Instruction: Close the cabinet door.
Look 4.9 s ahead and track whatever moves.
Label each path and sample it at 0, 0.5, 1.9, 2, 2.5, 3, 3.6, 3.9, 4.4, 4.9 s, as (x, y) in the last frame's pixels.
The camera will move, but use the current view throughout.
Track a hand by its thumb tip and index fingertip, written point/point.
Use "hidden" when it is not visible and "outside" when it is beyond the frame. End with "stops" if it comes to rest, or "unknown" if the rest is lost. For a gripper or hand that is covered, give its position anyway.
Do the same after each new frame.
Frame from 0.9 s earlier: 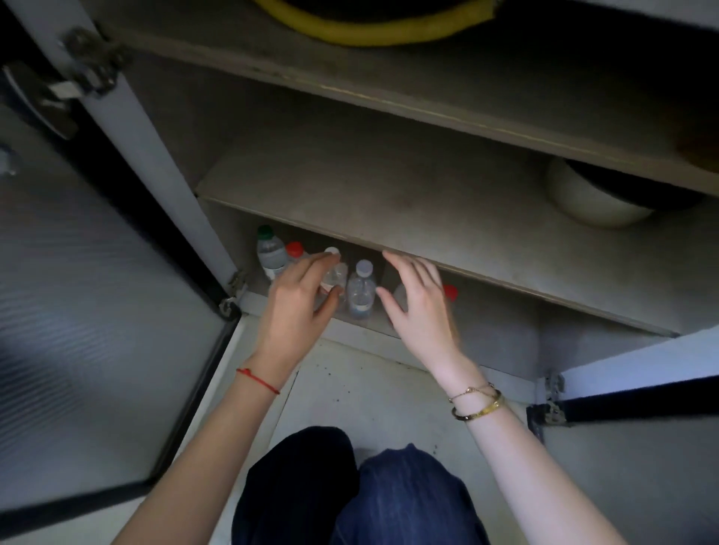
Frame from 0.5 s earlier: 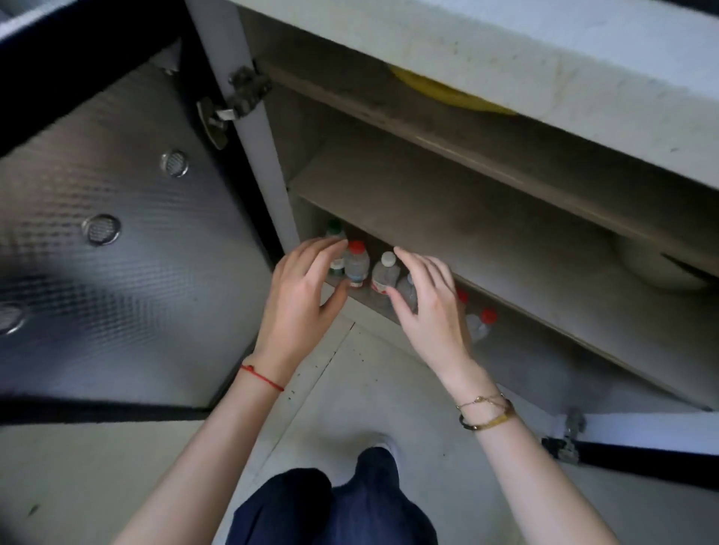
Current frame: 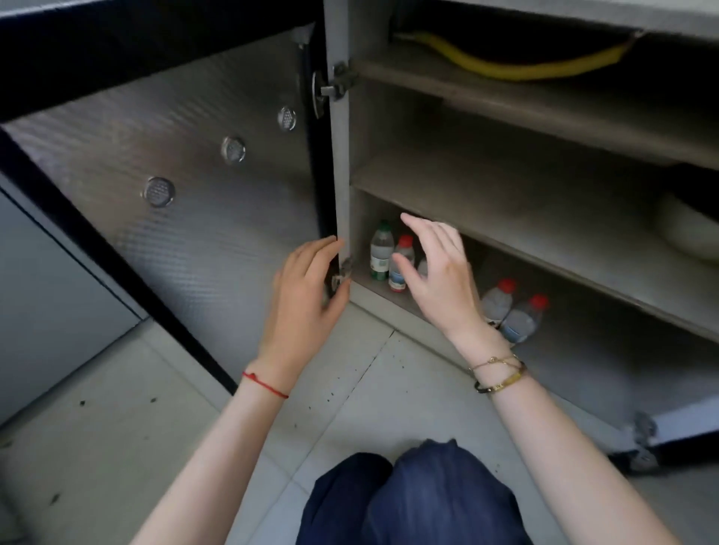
gray cabinet door with three round vents: (213, 202) (213, 202) (348, 252) (368, 251) (415, 221) (415, 212) (408, 217) stops
left hand: (345, 279)/(340, 241) (162, 307)/(146, 282) (372, 315)/(352, 241) (416, 308)/(402, 225) (546, 249)/(570, 174) (546, 236)/(569, 165) (539, 236)/(564, 170) (672, 307)/outside unknown
right hand: (398, 253)/(407, 216) (219, 225)/(224, 151) (381, 184)/(395, 75) (462, 176)/(495, 77) (614, 140)/(698, 39) (618, 126)/(700, 31) (681, 219)/outside outside unknown

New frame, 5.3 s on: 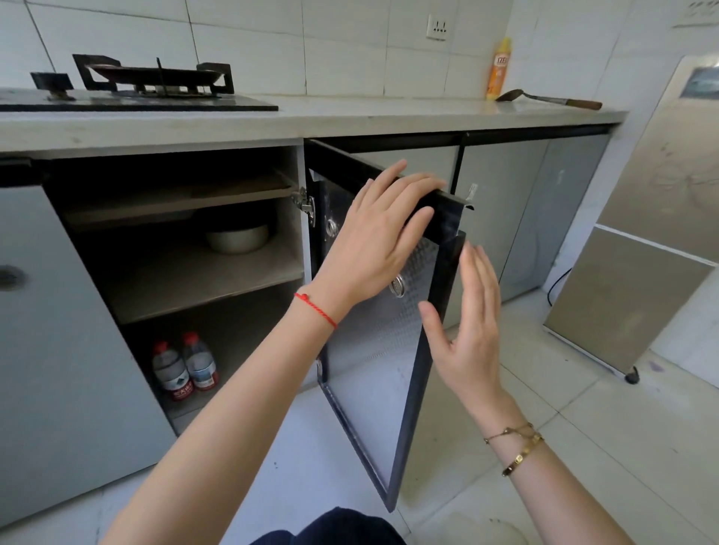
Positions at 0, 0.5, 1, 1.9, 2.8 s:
gray cabinet door with three round vents: (376, 315) (295, 344) (241, 303) (220, 273) (208, 277)
left hand: (425, 206)/(436, 183) (271, 284)/(234, 217) (114, 290)/(64, 238) (74, 253)/(25, 211) (11, 270)/outside
right hand: (428, 293)/(467, 249) (286, 318)/(295, 259) (144, 272)/(137, 217) (98, 224)/(96, 173) (95, 239)/(98, 185)

